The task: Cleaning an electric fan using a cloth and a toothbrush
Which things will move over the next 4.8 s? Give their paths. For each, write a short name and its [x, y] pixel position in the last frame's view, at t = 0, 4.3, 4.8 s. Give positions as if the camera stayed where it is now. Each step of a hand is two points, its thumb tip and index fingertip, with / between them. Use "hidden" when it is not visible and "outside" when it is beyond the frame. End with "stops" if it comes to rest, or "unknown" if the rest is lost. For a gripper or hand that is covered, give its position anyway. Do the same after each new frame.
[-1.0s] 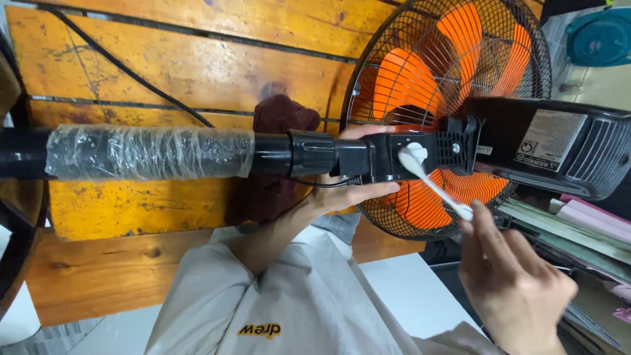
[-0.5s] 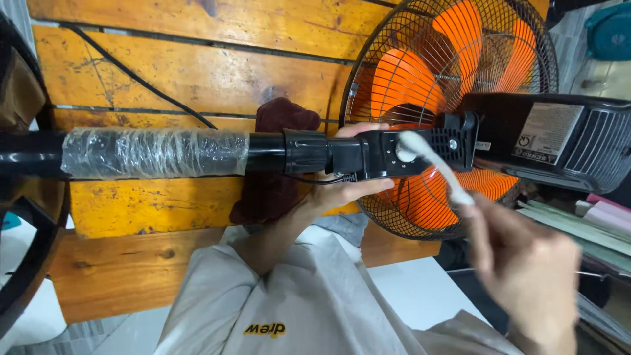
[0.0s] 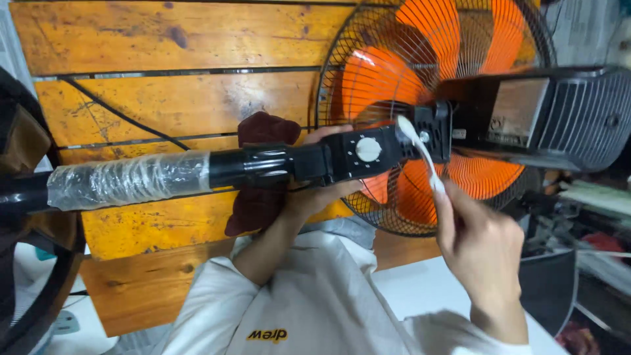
black pedestal fan with orange blades: [355, 155] [377, 186] [382, 135]
left hand: [362, 178]/[346, 127] [153, 178]/[133, 161] [180, 156]/[157, 143]

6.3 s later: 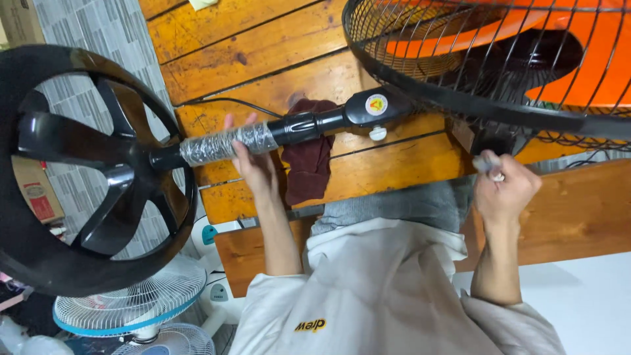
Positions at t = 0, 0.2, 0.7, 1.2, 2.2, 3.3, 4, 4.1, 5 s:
black pedestal fan with orange blades: [370, 107] [369, 108] [369, 101] [369, 101] [369, 101] [358, 108] stops
white toothbrush with orange handle end: [491, 171] [450, 170] [394, 139] [406, 140] stops
maroon cloth: [308, 155] [308, 155] [306, 159] [219, 238] [245, 227] [309, 164] [307, 162] [304, 162] [302, 166]
left hand: [237, 147]/[225, 125] [237, 146]/[239, 125] [302, 165]/[296, 164] [197, 278]/[183, 289] [200, 217]/[210, 210] [255, 135]/[263, 113] [250, 123]/[262, 112] stops
right hand: [489, 158]/[498, 187] [447, 166]/[458, 176] [387, 142]/[393, 137] [242, 251]/[234, 207] [281, 238]/[290, 232] [316, 132]/[330, 133] [315, 136]/[327, 133] [306, 138]/[323, 129] [310, 138]/[318, 128]

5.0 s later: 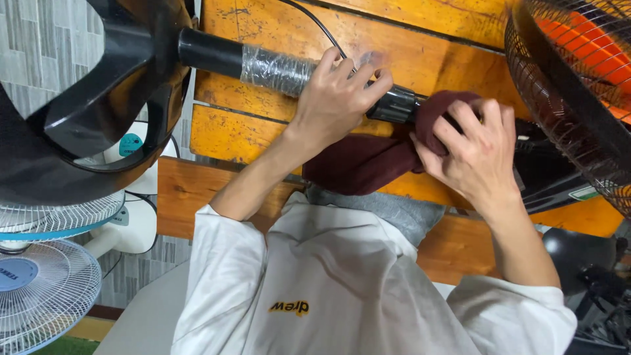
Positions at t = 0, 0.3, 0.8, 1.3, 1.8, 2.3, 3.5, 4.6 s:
black pedestal fan with orange blades: [456, 118] [459, 116] [454, 116] [473, 121] [467, 117] [472, 116] [507, 128] [516, 120]
white toothbrush with orange handle end: [454, 163] [454, 163] [454, 163] [454, 163] [454, 163] [454, 163] [454, 163] [446, 153]
maroon cloth: [392, 154] [396, 151] [393, 152] [376, 146] [384, 149] [387, 145] [373, 153] [373, 153]
left hand: [358, 73]/[380, 73] [360, 72]/[379, 73] [357, 73]/[378, 72] [351, 83]/[387, 71] [361, 103]/[389, 80] [392, 104]/[393, 75] [407, 111]/[446, 85] [440, 124]/[466, 99]
right hand: [414, 129]/[435, 124] [421, 133]/[439, 125] [421, 134]/[438, 127] [367, 142]/[395, 133] [345, 142]/[374, 120] [375, 144]/[377, 141] [577, 201]/[620, 191] [475, 173]/[471, 169]

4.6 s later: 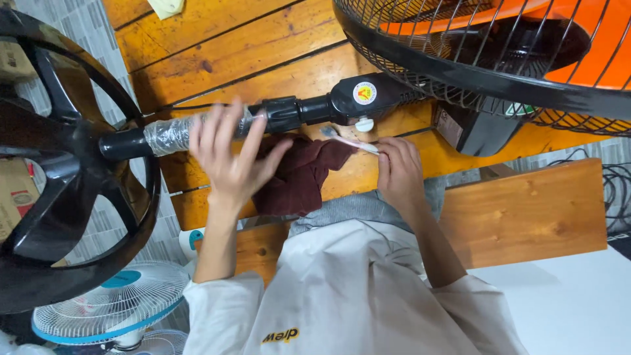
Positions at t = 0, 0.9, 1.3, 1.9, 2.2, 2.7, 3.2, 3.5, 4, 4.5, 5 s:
black pedestal fan with orange blades: [358, 97] [358, 97] [358, 97] [358, 97] [358, 97] [356, 101] [350, 98] [354, 104] [353, 103] [344, 121] [344, 121]
white toothbrush with orange handle end: [361, 146] [334, 190] [298, 180] [305, 173] [379, 177] [398, 136] [395, 127] [403, 138] [405, 134] [441, 160] [418, 124]
maroon cloth: [298, 175] [278, 183] [285, 170] [292, 164] [289, 166] [282, 174] stops
left hand: [284, 139]/[263, 120] [227, 187]/[239, 175] [284, 160]/[262, 148] [284, 143]/[286, 138] [246, 136]/[237, 126] [336, 121]/[327, 133] [351, 101]/[339, 92] [354, 101]/[341, 92] [358, 99]/[340, 88] [374, 212]/[353, 184] [364, 270]/[350, 246]
right hand: [380, 153]/[379, 151] [354, 204]/[353, 196] [309, 201]/[305, 196] [318, 184]/[306, 188] [383, 202]/[381, 193] [394, 153]/[394, 153] [393, 152]/[396, 160] [398, 155]/[399, 158] [396, 153]/[396, 156] [428, 176]/[423, 180] [407, 148]/[407, 152]

